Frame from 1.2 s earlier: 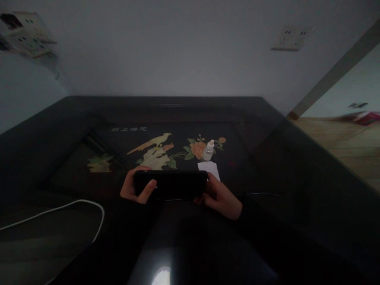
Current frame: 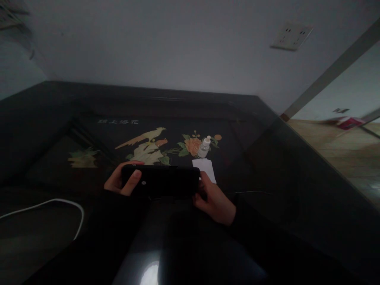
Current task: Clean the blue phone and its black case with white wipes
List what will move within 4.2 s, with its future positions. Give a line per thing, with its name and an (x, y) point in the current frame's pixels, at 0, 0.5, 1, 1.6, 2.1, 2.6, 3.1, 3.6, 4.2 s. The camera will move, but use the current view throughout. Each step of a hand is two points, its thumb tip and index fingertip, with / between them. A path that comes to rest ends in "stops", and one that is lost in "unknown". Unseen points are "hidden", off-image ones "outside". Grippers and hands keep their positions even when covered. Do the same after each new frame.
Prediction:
blue smartphone: (161, 181) (160, 181) (163, 185) (162, 188) (163, 187) (162, 186) (163, 187) (167, 185) (179, 190)
black phone case: (161, 182) (160, 182) (163, 186) (162, 188) (163, 187) (162, 186) (163, 187) (167, 185) (179, 190)
left hand: (142, 170)/(141, 166) (143, 166)/(141, 161) (147, 171)/(146, 166) (143, 176)/(142, 174) (142, 173)/(138, 179) (140, 170)/(137, 178) (140, 167)/(137, 180) (142, 166)/(141, 178) (174, 215)/(164, 162)
right hand: (196, 197)/(191, 182) (195, 201)/(186, 180) (200, 187)/(190, 174) (202, 187)/(191, 178) (203, 186)/(192, 177) (203, 185)/(191, 177) (201, 181)/(191, 176) (203, 179)/(189, 170) (207, 172)/(195, 167)

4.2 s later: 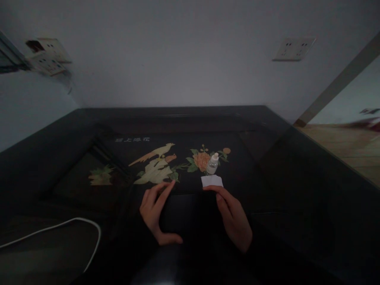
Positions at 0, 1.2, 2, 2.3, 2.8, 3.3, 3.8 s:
blue smartphone: (189, 214) (182, 205) (178, 211) (177, 212) (185, 222) (185, 221) (184, 225)
black phone case: (189, 214) (183, 206) (180, 213) (179, 213) (185, 222) (185, 221) (184, 225)
left hand: (184, 241)/(173, 184) (177, 222)/(168, 188) (175, 225)/(164, 191) (172, 223)/(162, 191) (172, 225)/(171, 199) (172, 224)/(171, 197) (174, 226)/(170, 201)
right hand: (216, 194)/(204, 188) (209, 229)/(197, 186) (208, 241)/(192, 198) (211, 246)/(192, 199) (218, 228)/(198, 208) (216, 222)/(199, 203) (218, 227)/(198, 206)

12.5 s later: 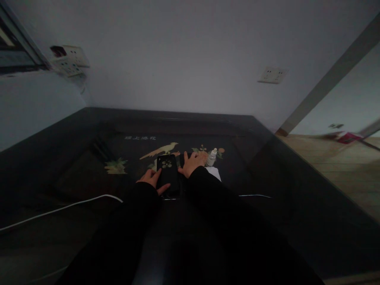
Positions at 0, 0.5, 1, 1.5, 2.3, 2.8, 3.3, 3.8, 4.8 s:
blue smartphone: (186, 173) (186, 174) (195, 157) stops
white dropper cap: (214, 151) (214, 151) (214, 151) (216, 149) (215, 150) (230, 140) (215, 157) (227, 139) (218, 152)
left hand: (168, 183)/(160, 169) (165, 182)/(160, 169) (201, 177)/(201, 169) (221, 160)/(213, 155) (218, 160)/(211, 154) (217, 159)/(211, 153) (210, 160)/(210, 152) (215, 159)/(211, 153) (217, 160)/(210, 156)
right hand: (178, 169)/(187, 152) (180, 168)/(190, 153) (222, 146)/(220, 145) (218, 150)/(222, 150) (219, 148)/(215, 147) (234, 138)/(230, 138) (218, 156)/(216, 158) (231, 137)/(227, 136) (215, 147)/(220, 148)

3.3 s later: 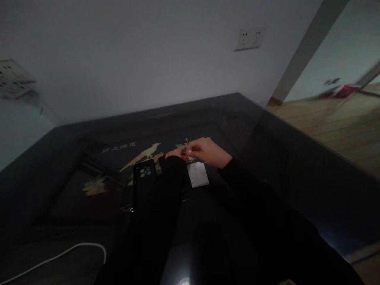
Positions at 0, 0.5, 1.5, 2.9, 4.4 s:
white wipe: (198, 174) (198, 174) (198, 174) (191, 193) (189, 203)
white dropper cap: (191, 154) (196, 132) (194, 147) (190, 144) (190, 144)
left hand: (188, 158)/(188, 148) (194, 155)/(189, 149) (196, 157)/(190, 152) (182, 189)/(176, 179) (134, 184)/(131, 175)
right hand: (189, 154)/(188, 157) (195, 131)/(192, 130) (185, 144)/(194, 142) (191, 190)/(193, 188) (184, 203)/(185, 202)

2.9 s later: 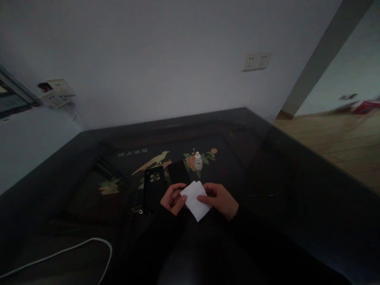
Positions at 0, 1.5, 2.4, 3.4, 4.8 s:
black phone case: (154, 188) (156, 188) (189, 232) (188, 235) (187, 221)
white wipe: (197, 200) (194, 209) (195, 208) (193, 214) (187, 237)
left hand: (189, 195)/(184, 185) (146, 187)/(144, 179) (174, 213)/(197, 211) (177, 215)/(192, 204) (176, 211)/(183, 194)
right hand: (197, 197)/(198, 195) (189, 209)/(191, 207) (190, 206)/(190, 203) (189, 209)/(189, 209) (180, 230)/(182, 228)

